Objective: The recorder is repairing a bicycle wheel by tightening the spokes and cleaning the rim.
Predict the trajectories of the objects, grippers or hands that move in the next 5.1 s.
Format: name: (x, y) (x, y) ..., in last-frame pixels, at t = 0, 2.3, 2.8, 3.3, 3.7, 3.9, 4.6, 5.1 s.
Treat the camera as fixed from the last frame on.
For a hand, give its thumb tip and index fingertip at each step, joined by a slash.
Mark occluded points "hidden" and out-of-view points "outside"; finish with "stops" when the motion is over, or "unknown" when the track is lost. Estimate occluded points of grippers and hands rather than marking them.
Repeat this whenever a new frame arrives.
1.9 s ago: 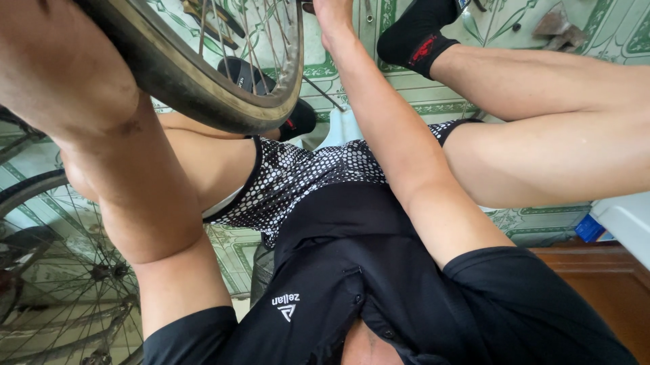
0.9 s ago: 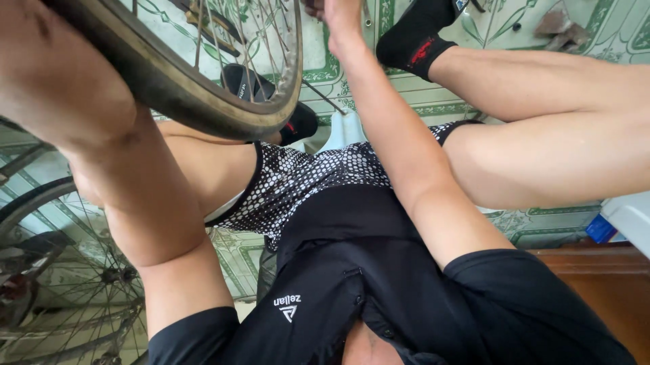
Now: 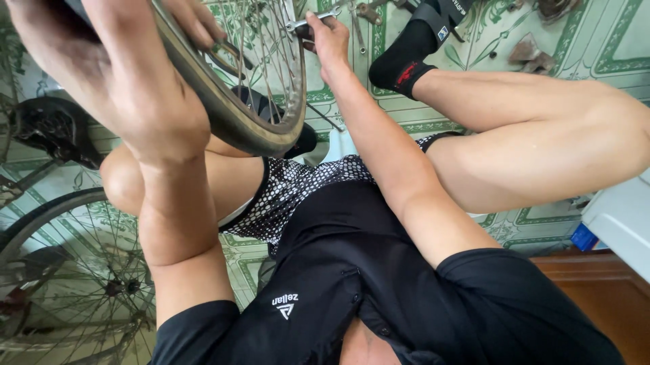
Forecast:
bicycle wheel with black tire and silver rim: (236, 56) hidden hidden (140, 10) (226, 109) (191, 88) (158, 74) outside
small silver open-ended wrench: (313, 19) (319, 11) (321, 10) (341, 24) (364, 39) hidden hidden hidden
right hand: (310, 16)/(306, 21) (316, 8)/(314, 13) (318, 7)/(317, 12) (306, 28)/(307, 39) (378, 20)/(371, 26) (336, 21)/(339, 7) (243, 80)/(237, 55) outside

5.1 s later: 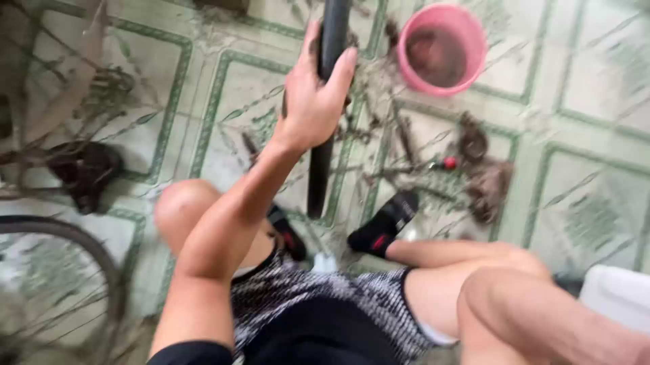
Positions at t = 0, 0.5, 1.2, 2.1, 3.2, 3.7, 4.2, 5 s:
bicycle wheel with black tire and silver rim: (328, 86) (322, 118) (341, 140) (338, 141) (335, 147) (336, 148) (338, 138) (329, 145)
small silver open-ended wrench: hidden hidden (354, 191) (344, 188) (342, 191) (338, 188) (341, 183) (348, 183)
left hand: (354, 60)/(331, 29) (342, 81)/(327, 55) (334, 89)/(330, 89) (334, 99)/(328, 104) (327, 105)/(324, 108) (327, 105)/(322, 110) (331, 100)/(325, 97) (331, 103)/(340, 113)
right hand: (429, 138)/(432, 126) (446, 167)/(452, 154) (350, 183)/(344, 185) (348, 183)/(339, 184) (343, 187)/(337, 190) (340, 182)/(335, 186) (341, 176)/(336, 180) (351, 179)/(348, 184)

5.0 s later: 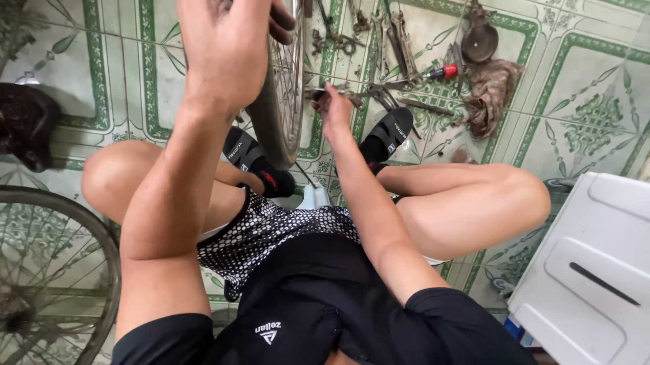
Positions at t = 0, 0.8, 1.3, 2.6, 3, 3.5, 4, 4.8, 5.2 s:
bicycle wheel with black tire and silver rim: (274, 56) (280, 56) (281, 57) (289, 76) (290, 79) (288, 81) stops
small silver open-ended wrench: (327, 90) (317, 101) (307, 80) (325, 107) (326, 111) (325, 109) (331, 90) (327, 108) (330, 103)
left hand: outside outside outside/(267, 5) (247, 72)/(178, 13) (257, 68)/(189, 21) (253, 75)/(187, 24) (256, 80)/(185, 32) (258, 63)/(192, 17) (262, 66)/(198, 19)
right hand: (330, 85)/(327, 92) (314, 94)/(311, 90) (305, 74)/(303, 79) (325, 102)/(320, 103) (324, 105)/(321, 104) (325, 104)/(321, 104) (331, 85)/(329, 89) (328, 104)/(325, 107) (325, 95)/(322, 101)

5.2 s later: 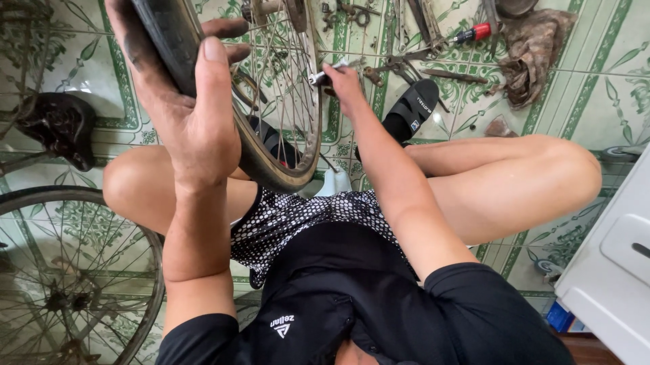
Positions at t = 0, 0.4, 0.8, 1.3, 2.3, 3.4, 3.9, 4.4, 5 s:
small silver open-ended wrench: (331, 71) (327, 54) (330, 76) (330, 74) (330, 74) (331, 80) stops
right hand: (325, 63)/(322, 70) (319, 54)/(318, 62) (330, 73)/(327, 76) (330, 68)/(326, 73) (330, 68)/(326, 74) (332, 76)/(329, 80) stops

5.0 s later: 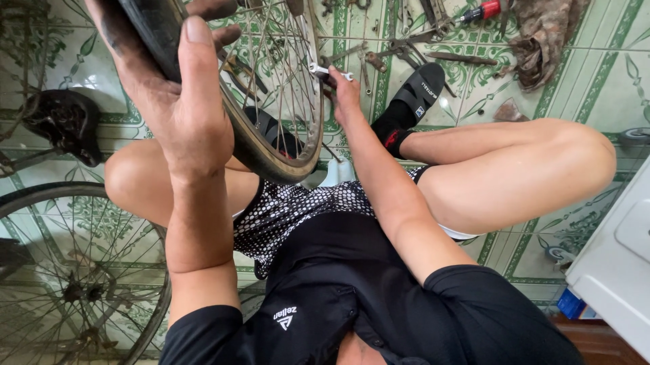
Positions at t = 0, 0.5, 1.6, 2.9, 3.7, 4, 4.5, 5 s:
small silver open-ended wrench: (331, 72) (327, 52) (329, 71) (322, 48) (330, 72) (329, 70) (333, 62) (324, 49)
left hand: (193, 33)/outside (195, 36)/outside (192, 34)/outside (191, 41)/(100, 0) (191, 41)/outside (189, 37)/outside (192, 42)/outside (192, 37)/outside
right hand: (332, 67)/(329, 69) (324, 45)/(323, 53) (328, 65)/(324, 70) (318, 43)/(321, 46) (329, 67)/(326, 68) (330, 64)/(328, 66) (331, 57)/(331, 59) (320, 47)/(323, 50)

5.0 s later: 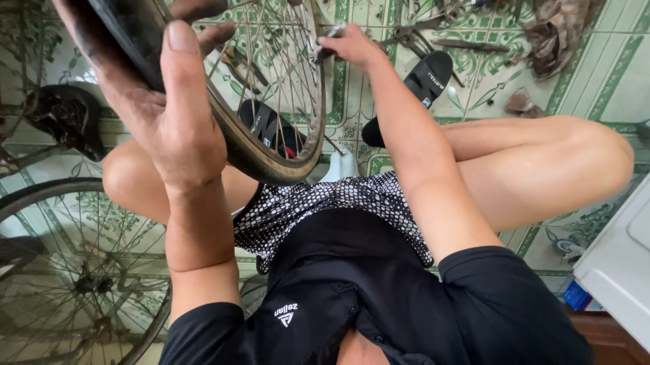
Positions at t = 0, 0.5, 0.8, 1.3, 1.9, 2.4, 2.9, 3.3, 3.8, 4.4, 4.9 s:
small silver open-ended wrench: (325, 43) (336, 56) (333, 61) (331, 60) (323, 44) (338, 56) (332, 58) (330, 59) (322, 38) (338, 54) (331, 59)
right hand: (320, 41)/(323, 44) (333, 54)/(332, 55) (332, 57)/(330, 57) (330, 56)/(328, 55) (318, 45)/(319, 44) (334, 53)/(333, 54) (327, 56)/(326, 57) (325, 55)/(324, 53) (315, 41)/(314, 40) (334, 52)/(332, 52) (327, 55)/(325, 56)

